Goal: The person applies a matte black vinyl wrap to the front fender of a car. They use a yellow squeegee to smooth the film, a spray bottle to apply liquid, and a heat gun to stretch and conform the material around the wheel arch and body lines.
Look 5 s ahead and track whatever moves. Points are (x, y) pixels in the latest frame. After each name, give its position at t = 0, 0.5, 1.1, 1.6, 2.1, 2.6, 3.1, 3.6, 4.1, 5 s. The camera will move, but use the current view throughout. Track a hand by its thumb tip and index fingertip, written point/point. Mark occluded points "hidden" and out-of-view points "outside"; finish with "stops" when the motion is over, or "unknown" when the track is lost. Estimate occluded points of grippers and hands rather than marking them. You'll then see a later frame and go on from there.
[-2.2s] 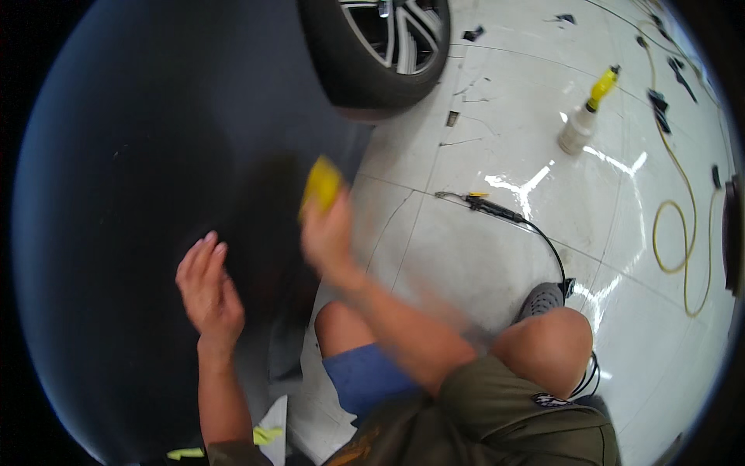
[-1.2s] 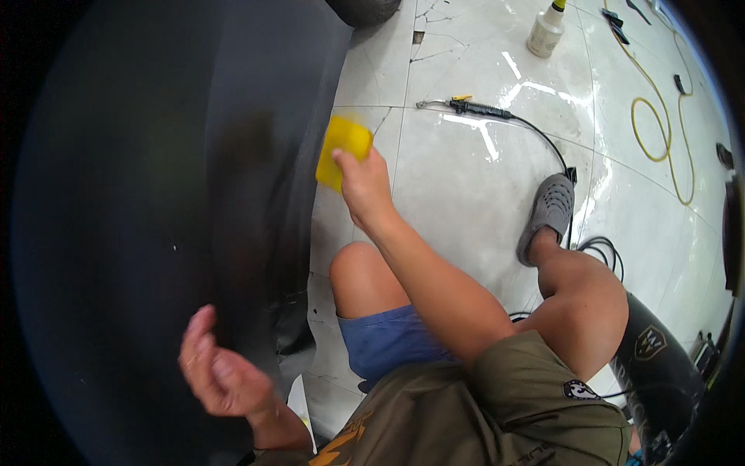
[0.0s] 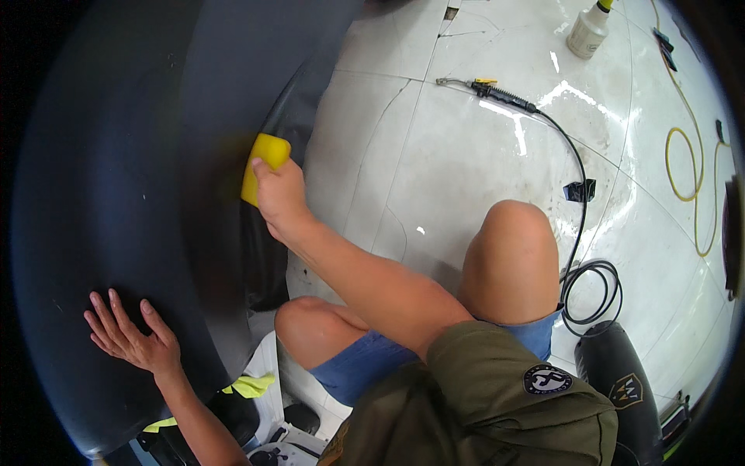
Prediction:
yellow squeegee: (264, 167) (294, 104) (302, 89) (334, 86) (276, 14) (289, 144) (267, 330) (431, 142) (595, 88) hidden
left hand: (138, 302)/(109, 288) (139, 304)/(110, 287) (142, 302)/(110, 282) (164, 296)/(130, 277) (116, 416)/(94, 422) stops
right hand: (253, 161)/(249, 160) (285, 95)/(283, 98) (296, 74)/(295, 78) (302, 87)/(305, 74) (247, 50)/(241, 22) (268, 180)/(267, 157) (281, 330)/(256, 324) (428, 158)/(424, 135) (633, 33)/(615, 12) unknown

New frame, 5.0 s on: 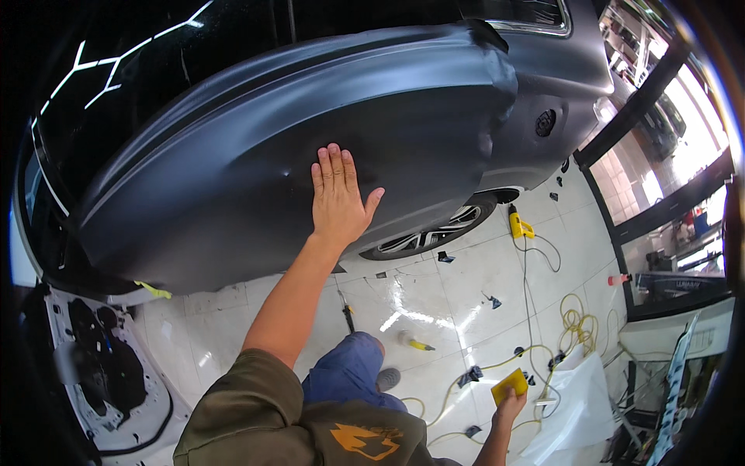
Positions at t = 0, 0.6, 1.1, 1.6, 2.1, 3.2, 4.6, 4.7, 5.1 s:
yellow squeegee: (510, 388) (493, 329) (509, 365) (509, 365) (446, 326) (239, 181) (331, 112) (392, 110) (292, 147)
left hand: (380, 191)/(343, 151) (385, 188)/(342, 153) (372, 169)/(325, 150) (372, 156)/(319, 150) (375, 151)/(319, 147) (383, 143)/(326, 141) (379, 148)/(326, 144) stops
right hand: (506, 387)/(512, 378) (500, 326)/(489, 311) (487, 281)/(470, 261) (496, 311)/(494, 307) (424, 281)/(393, 280) (276, 131)/(278, 114) (364, 107)/(366, 95) (402, 100)/(405, 87) (335, 121)/(343, 111)

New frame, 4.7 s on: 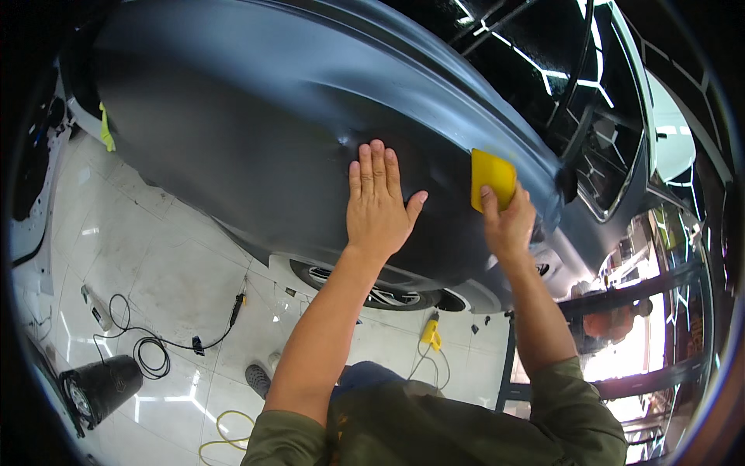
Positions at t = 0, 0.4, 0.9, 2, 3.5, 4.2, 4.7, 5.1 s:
yellow squeegee: (492, 179) (408, 126) (324, 117) (488, 181) (464, 254) (293, 355) (267, 454) (271, 463)
left hand: (422, 192)/(385, 148) (422, 189)/(385, 146) (427, 192)/(390, 150) (415, 218)/(397, 171) (347, 197)/(388, 160) (305, 363)/(298, 350) (278, 432)/(271, 434) (277, 441)/(268, 436)
right hand: (482, 176)/(490, 168) (424, 142)/(438, 140) (355, 123)/(368, 115) (477, 184)/(490, 186) (451, 247)/(448, 246) (351, 381)/(357, 364) (400, 414)/(391, 421) (436, 420)/(429, 420)

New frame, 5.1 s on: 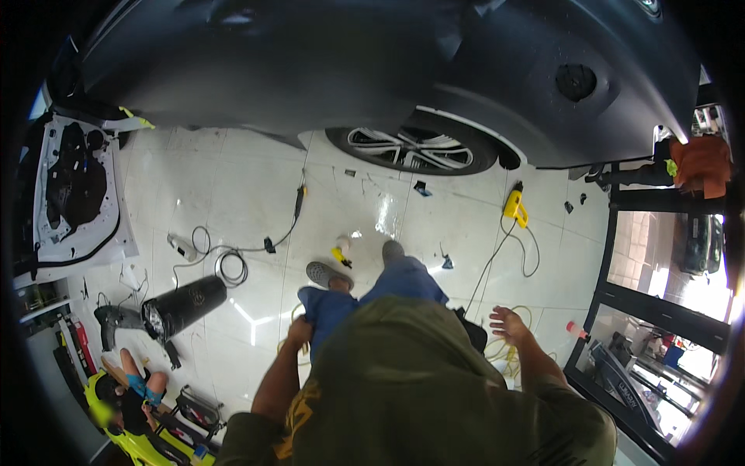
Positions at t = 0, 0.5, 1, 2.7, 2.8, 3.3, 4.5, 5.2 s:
yellow squeegee: (314, 348) (313, 361) (311, 375) (439, 352) (443, 356) (438, 370) hidden (235, 319)
left hand: (316, 319)/(313, 316) (303, 315)/(309, 325) (300, 342)/(306, 343) (428, 379)/(435, 381) (429, 381)/(436, 383) (442, 400)/(445, 397) (293, 299)/(296, 293) (234, 297)/(239, 298)
right hand: (494, 310)/(490, 310) (409, 282)/(415, 277) (414, 298)/(422, 307) (458, 386)/(457, 386) (466, 386)/(464, 385) (448, 389)/(449, 383) (388, 319)/(390, 316) (293, 205)/(295, 208)

